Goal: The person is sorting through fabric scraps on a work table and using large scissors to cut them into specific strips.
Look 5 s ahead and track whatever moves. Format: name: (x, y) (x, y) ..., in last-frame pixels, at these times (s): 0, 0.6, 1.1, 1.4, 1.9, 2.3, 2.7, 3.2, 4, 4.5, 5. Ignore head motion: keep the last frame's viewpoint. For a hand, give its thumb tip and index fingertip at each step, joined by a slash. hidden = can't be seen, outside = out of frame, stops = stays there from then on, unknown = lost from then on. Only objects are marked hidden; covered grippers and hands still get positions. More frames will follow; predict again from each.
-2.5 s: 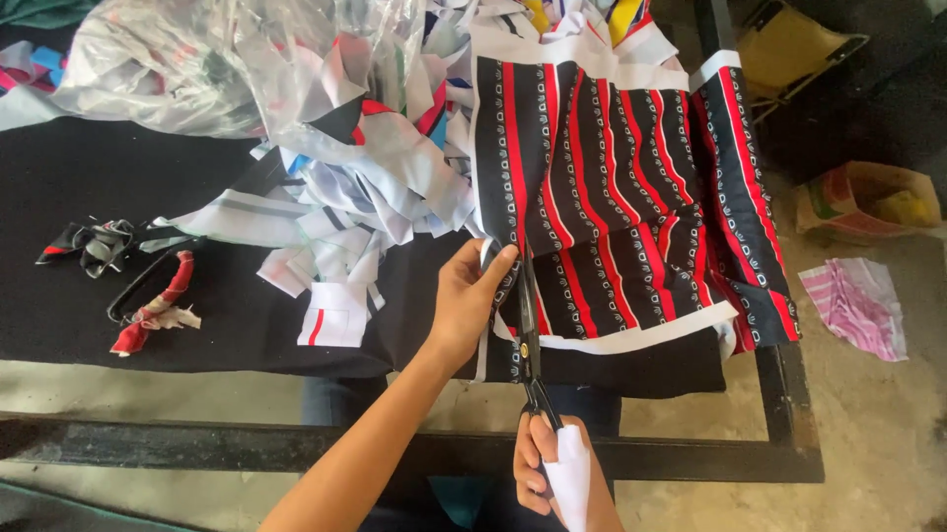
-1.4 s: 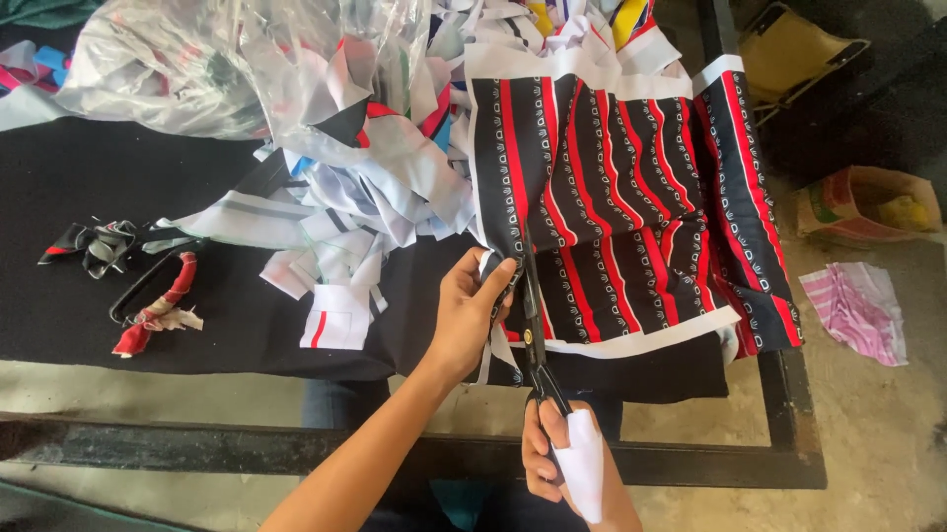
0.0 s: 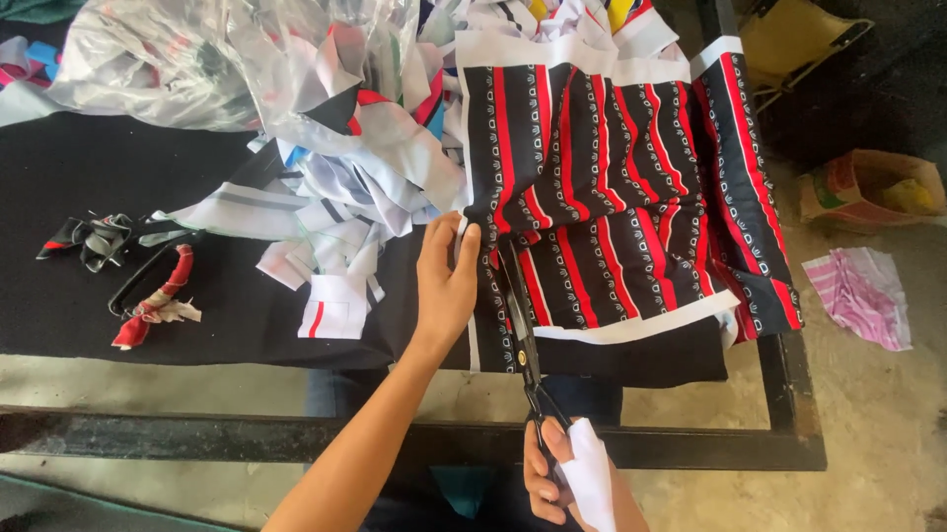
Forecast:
large black scissors: (527, 356) (530, 331) (527, 328) (529, 332) (528, 335) (529, 332) (530, 330) (533, 328) (533, 333) (526, 334) (527, 328)
left hand: (471, 230)/(469, 251) (489, 245)/(476, 274) (494, 228)/(505, 255) (494, 225)/(500, 232) (497, 223)/(497, 234) (496, 234)/(495, 244) (501, 244)/(497, 258) (501, 246)/(499, 258) (491, 225)/(489, 258) (486, 228)/(492, 245) (483, 234)/(500, 222)
right hand: (552, 439)/(543, 467) (548, 397)/(534, 441) (533, 391)/(533, 437) (531, 396)/(533, 441) (536, 422)/(534, 447) (541, 398)/(535, 442) (539, 394)/(540, 437) (538, 394)/(552, 434) (544, 403)/(560, 440) (532, 412)/(547, 438) (537, 391)/(542, 436)

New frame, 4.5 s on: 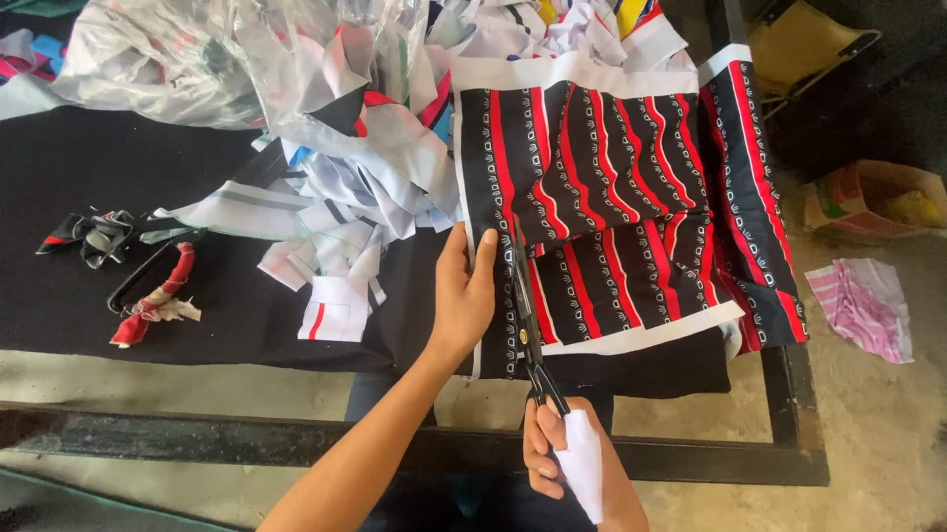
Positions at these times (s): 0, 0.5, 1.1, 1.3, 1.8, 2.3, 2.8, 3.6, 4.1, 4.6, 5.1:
left hand: (490, 232)/(497, 250) (488, 238)/(505, 226) (489, 236)/(504, 213) (490, 237)/(503, 214) (490, 236)/(505, 225) (491, 237)/(506, 220) (493, 240)/(505, 234) (495, 243)/(505, 246) (491, 237)/(481, 261) (497, 237)/(501, 245) (496, 238)/(499, 250)
right hand: (534, 418)/(549, 444) (539, 397)/(543, 442) (545, 389)/(554, 433) (542, 394)/(545, 437) (548, 394)/(548, 439) (530, 402)/(545, 437) (543, 406)/(547, 437) (534, 409)/(554, 430) (531, 404)/(558, 436) (550, 396)/(544, 439) (547, 401)/(547, 439)

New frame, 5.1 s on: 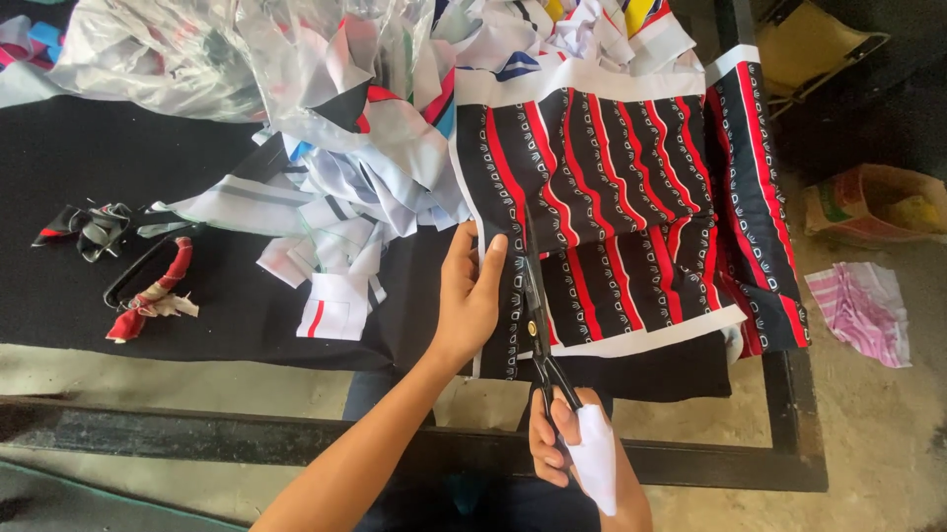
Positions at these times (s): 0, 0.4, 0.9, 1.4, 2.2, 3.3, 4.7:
right hand: (548, 403)/(547, 441) (554, 406)/(545, 441) (555, 410)/(546, 441) (545, 414)/(562, 438) (552, 406)/(570, 438) (540, 410)/(562, 439) (538, 417)/(551, 440)

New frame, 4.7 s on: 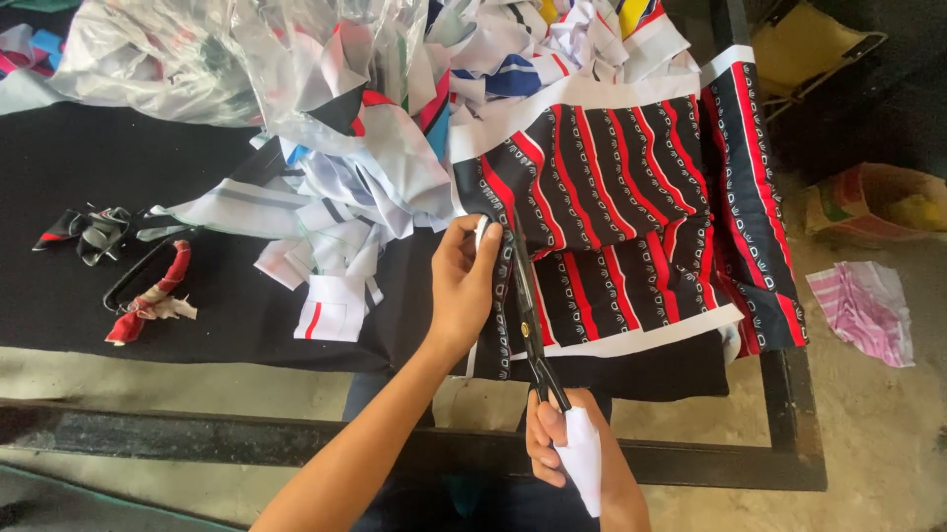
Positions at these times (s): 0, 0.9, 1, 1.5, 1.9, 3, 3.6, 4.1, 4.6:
large black scissors: (530, 331) (527, 331) (530, 330) (528, 326) (527, 326) (526, 328) (526, 329) (529, 326) (626, 373)
left hand: (494, 228)/(493, 237) (484, 239)/(484, 249) (474, 236)/(475, 249) (482, 236)/(465, 258) (482, 239)/(468, 262) (474, 235)/(472, 268) (475, 238)/(495, 249) (479, 240)/(488, 262) (469, 222)/(459, 196)
right hand: (535, 417)/(548, 441) (545, 409)/(564, 434) (543, 413)/(566, 433) (539, 392)/(547, 433) (532, 394)/(548, 433) (529, 405)/(554, 430) (535, 394)/(557, 433) (533, 411)/(558, 432) (655, 383)/(643, 415)

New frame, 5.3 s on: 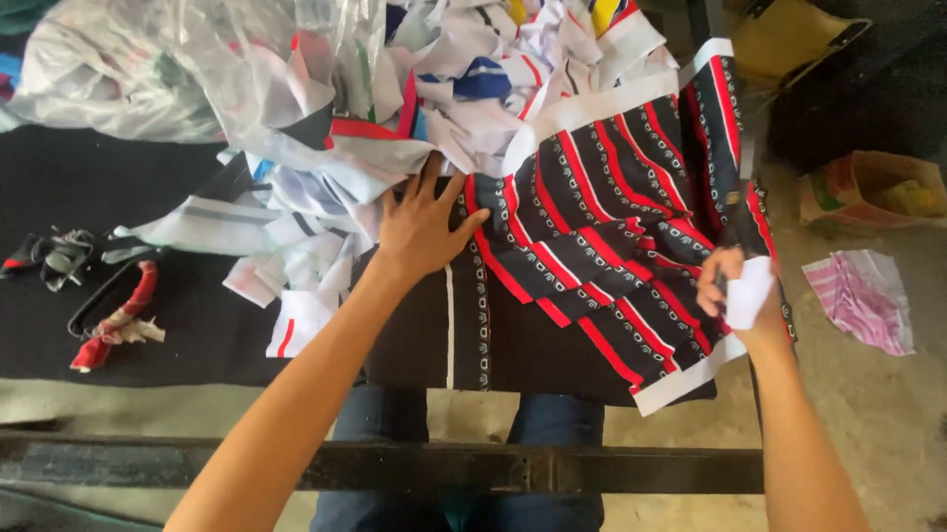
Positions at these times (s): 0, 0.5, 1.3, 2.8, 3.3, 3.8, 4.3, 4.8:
large black scissors: (735, 198) (620, 195) (585, 273) (563, 314) (558, 313) stops
left hand: (482, 210)/(464, 166) (504, 219)/(504, 166) (517, 281)/(483, 234) (520, 287)/(522, 280) (517, 294)/(518, 282) stops
right hand: (757, 254)/(730, 292) (640, 263)/(605, 276) (657, 321)/(640, 354) (592, 388)/(623, 394) (590, 382)/(596, 393) (600, 376)/(599, 391) (593, 363)/(601, 390) (583, 351)/(600, 384)

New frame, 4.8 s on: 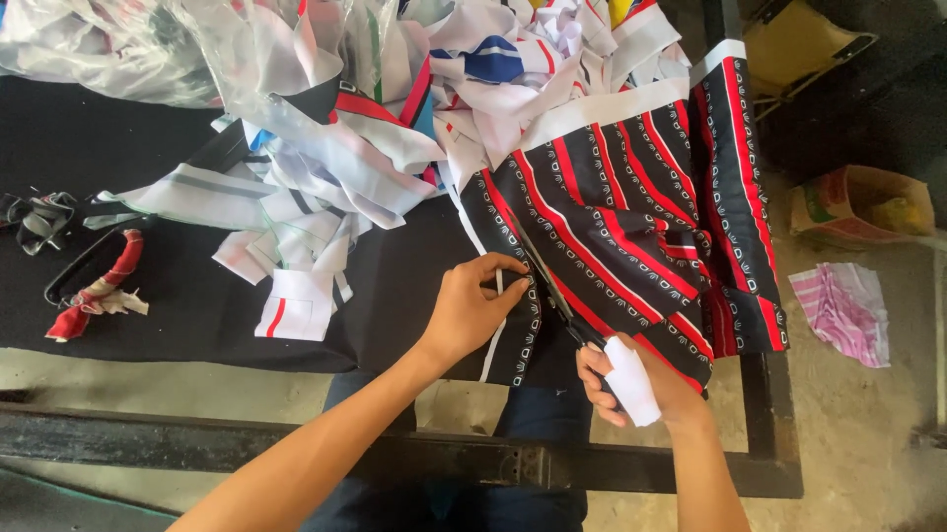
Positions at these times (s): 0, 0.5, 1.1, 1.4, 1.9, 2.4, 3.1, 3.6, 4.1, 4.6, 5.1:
left hand: (518, 287)/(520, 275) (517, 292)/(519, 280) (498, 264)/(493, 244) (502, 277)/(482, 229) (513, 279)/(485, 223) (514, 280)/(480, 217) (514, 283)/(481, 219) stops
right hand: (582, 345)/(597, 378) (581, 355)/(593, 373) (588, 361)/(601, 372) (588, 359)/(599, 370) (588, 359)/(602, 382) (596, 344)/(610, 378) (589, 345)/(597, 375) (596, 333)/(602, 370) stops

